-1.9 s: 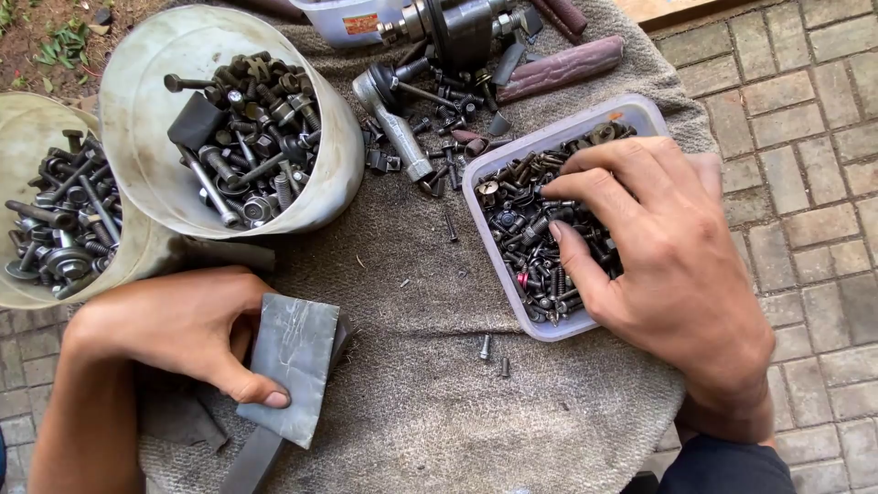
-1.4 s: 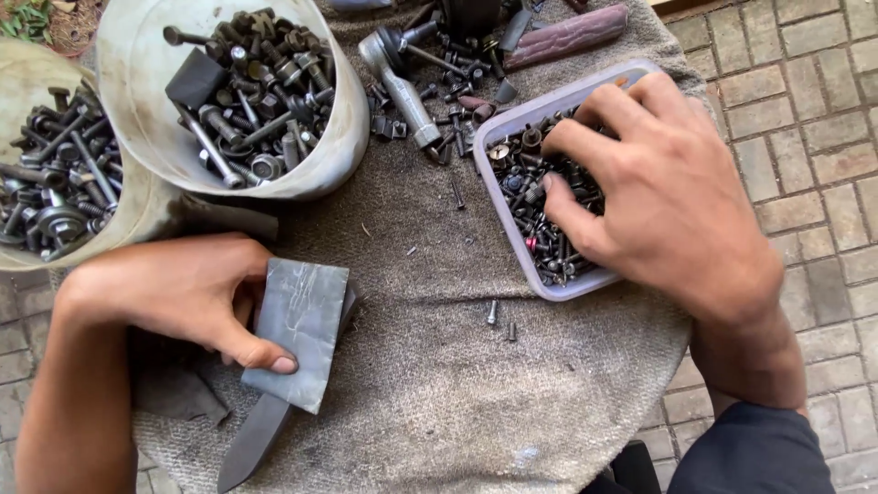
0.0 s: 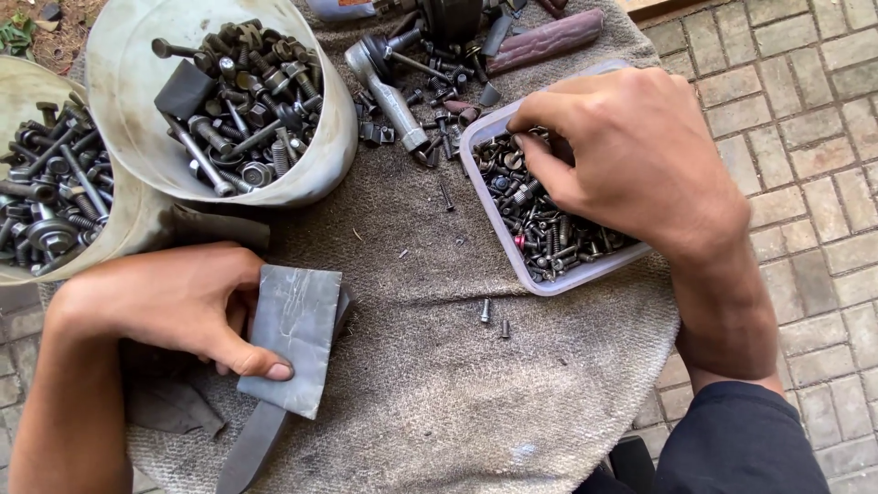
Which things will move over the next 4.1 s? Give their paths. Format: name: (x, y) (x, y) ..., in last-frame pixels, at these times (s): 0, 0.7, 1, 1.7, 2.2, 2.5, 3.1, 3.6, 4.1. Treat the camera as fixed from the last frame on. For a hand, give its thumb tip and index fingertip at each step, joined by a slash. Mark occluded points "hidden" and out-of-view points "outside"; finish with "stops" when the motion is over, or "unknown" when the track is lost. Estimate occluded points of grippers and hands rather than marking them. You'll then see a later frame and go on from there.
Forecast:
long dark hex bolt: hidden hidden hidden hidden hidden (509, 146) (532, 355) stops
left hand: (282, 382)/(231, 339) (283, 383)/(236, 337) (282, 384)/(237, 339) (284, 383)/(237, 342) (283, 384)/(242, 364) (282, 383)/(235, 364) (283, 382)/(235, 341) (284, 383)/(241, 342) (282, 385)/(244, 340)
right hand: (523, 137)/(524, 135) (539, 142)/(531, 136) (524, 156)/(538, 172) (522, 145)/(498, 145) (523, 179)/(530, 142) (499, 169)/(498, 145) (533, 140)/(541, 143) (530, 170)/(530, 157) (541, 143)/(555, 132)

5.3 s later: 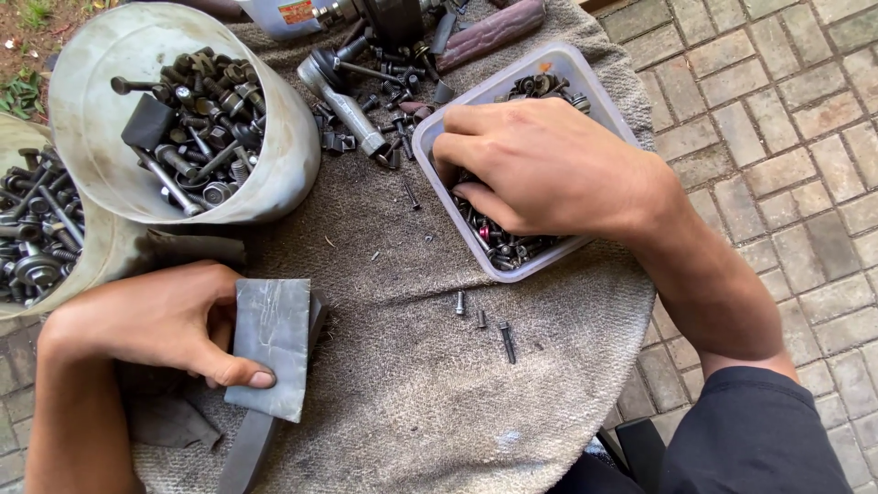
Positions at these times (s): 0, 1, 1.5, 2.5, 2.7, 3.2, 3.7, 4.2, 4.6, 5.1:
right hand: (466, 192)/(465, 174) (463, 197)/(473, 186) (459, 151)/(449, 131) (477, 167)/(462, 161) (486, 175)/(472, 180) (469, 145)/(479, 132) (472, 230)/(464, 191) (496, 263)/(457, 188) (480, 162)/(472, 154) (477, 141)/(467, 143)

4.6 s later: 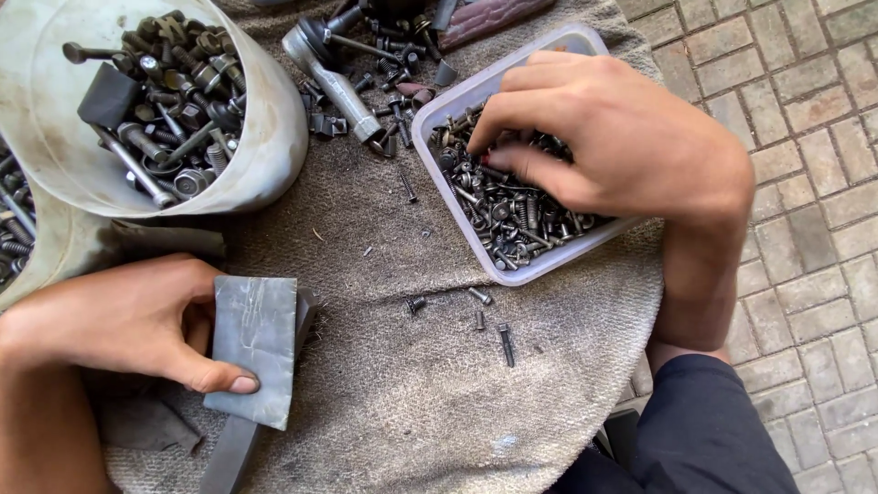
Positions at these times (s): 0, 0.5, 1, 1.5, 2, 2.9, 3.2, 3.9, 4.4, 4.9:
small silver screw: hidden hidden hidden hidden (486, 197) (461, 315) stops
left hand: (251, 395)/(216, 360) (248, 395)/(209, 357) (248, 394)/(211, 355) (249, 394)/(212, 357) (247, 394)/(195, 360) (248, 396)/(206, 353) (246, 394)/(214, 356) (248, 393)/(215, 360) stops
right hand: (489, 161)/(480, 151) (487, 137)/(475, 139) (477, 182)/(479, 155) (478, 229)/(516, 212) (483, 192)/(494, 181) (493, 259)/(491, 210) (476, 169)/(499, 156) (473, 140)/(489, 141) (487, 250)/(493, 212) (482, 248)/(488, 215)

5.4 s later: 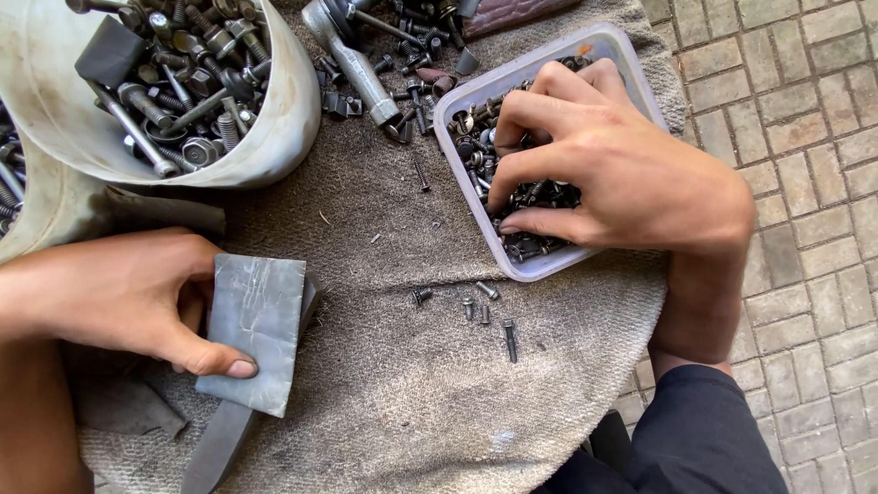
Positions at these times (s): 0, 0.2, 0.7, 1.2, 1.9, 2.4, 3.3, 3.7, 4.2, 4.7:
left hand: (244, 378)/(210, 342) (246, 377)/(210, 342) (242, 377)/(215, 354) (241, 378)/(215, 366) (243, 376)/(211, 369) (240, 376)/(224, 365) (246, 379)/(205, 350) (244, 377)/(214, 352) stops
right hand: (498, 235)/(506, 208) (500, 227)/(506, 219) (501, 223)/(513, 203) (555, 243)/(528, 132) (528, 216)/(499, 145) (594, 137)/(568, 143) (551, 266)/(570, 211) (531, 200)/(537, 163) (528, 186)/(545, 173) (611, 171)/(618, 157)

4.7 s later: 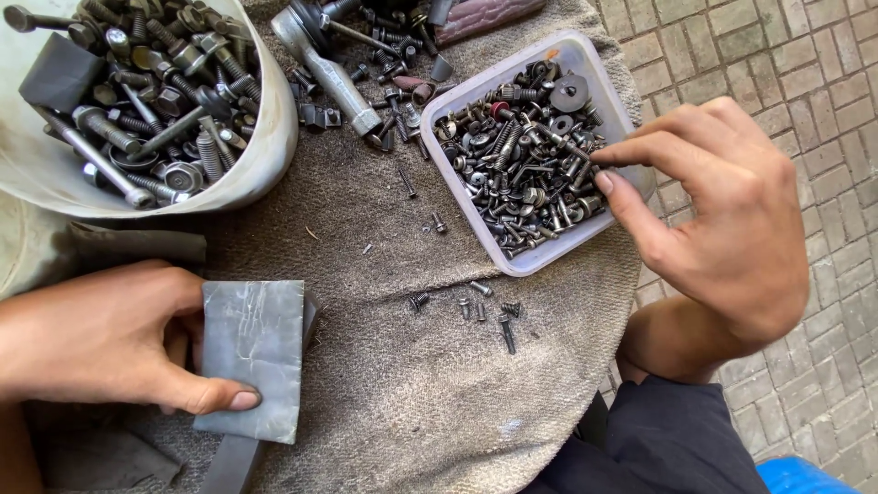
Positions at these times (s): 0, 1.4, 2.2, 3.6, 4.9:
right hand: (596, 170)/(602, 157) (621, 194)/(580, 172) (552, 219)/(535, 208) (565, 167)/(574, 163) (556, 159)/(582, 131)

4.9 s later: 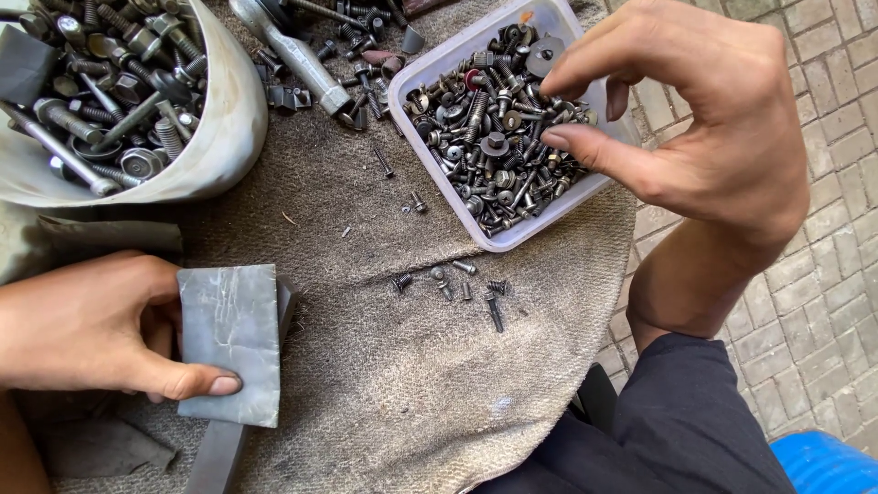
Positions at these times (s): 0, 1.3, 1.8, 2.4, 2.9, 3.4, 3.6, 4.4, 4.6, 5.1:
right hand: (529, 122)/(553, 89) (534, 132)/(545, 114) (491, 200)/(495, 188) (534, 129)/(552, 118) (604, 132)/(594, 120) (631, 142)/(591, 138) (627, 148)/(600, 137) (586, 125)/(604, 156) (616, 109)/(588, 132) (589, 113)/(586, 105)

